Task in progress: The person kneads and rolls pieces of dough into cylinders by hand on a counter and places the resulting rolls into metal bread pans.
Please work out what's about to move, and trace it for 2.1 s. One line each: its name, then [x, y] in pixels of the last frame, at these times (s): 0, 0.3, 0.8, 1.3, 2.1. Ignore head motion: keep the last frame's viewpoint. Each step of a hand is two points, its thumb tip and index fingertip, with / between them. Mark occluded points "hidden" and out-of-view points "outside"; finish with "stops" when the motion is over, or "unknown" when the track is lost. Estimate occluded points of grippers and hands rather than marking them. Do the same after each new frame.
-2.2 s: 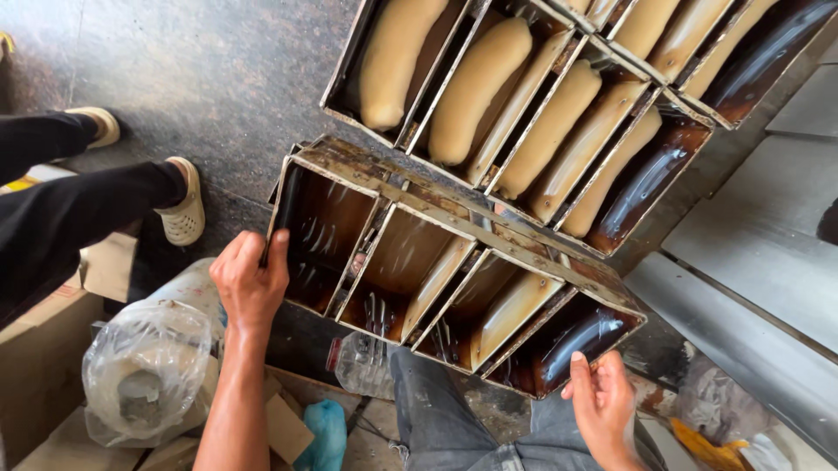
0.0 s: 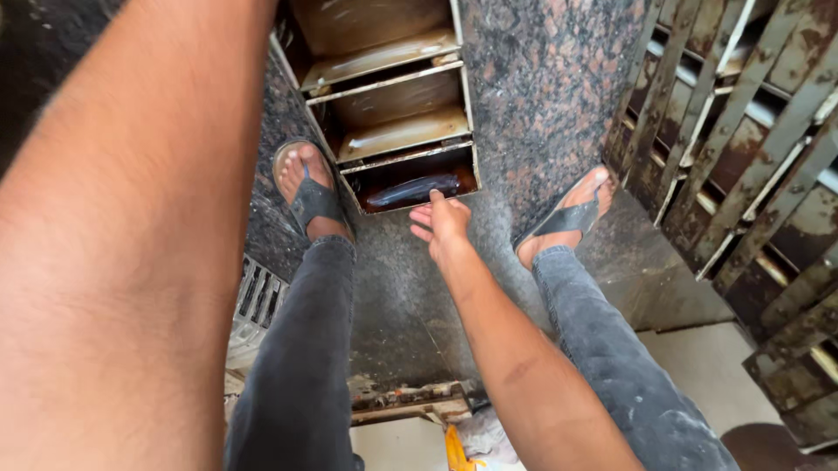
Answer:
four-compartment metal bread pan: [380, 85] [368, 137] [447, 365] [502, 388] [412, 390]
left hand: [312, 42]/[295, 7] outside [242, 251]/[182, 289] [301, 153]/[227, 182] [224, 434]/[203, 418]
right hand: [431, 193]/[427, 206] [473, 250]/[466, 267] [546, 380]/[533, 397] [591, 379]/[570, 386] outside/[556, 457]

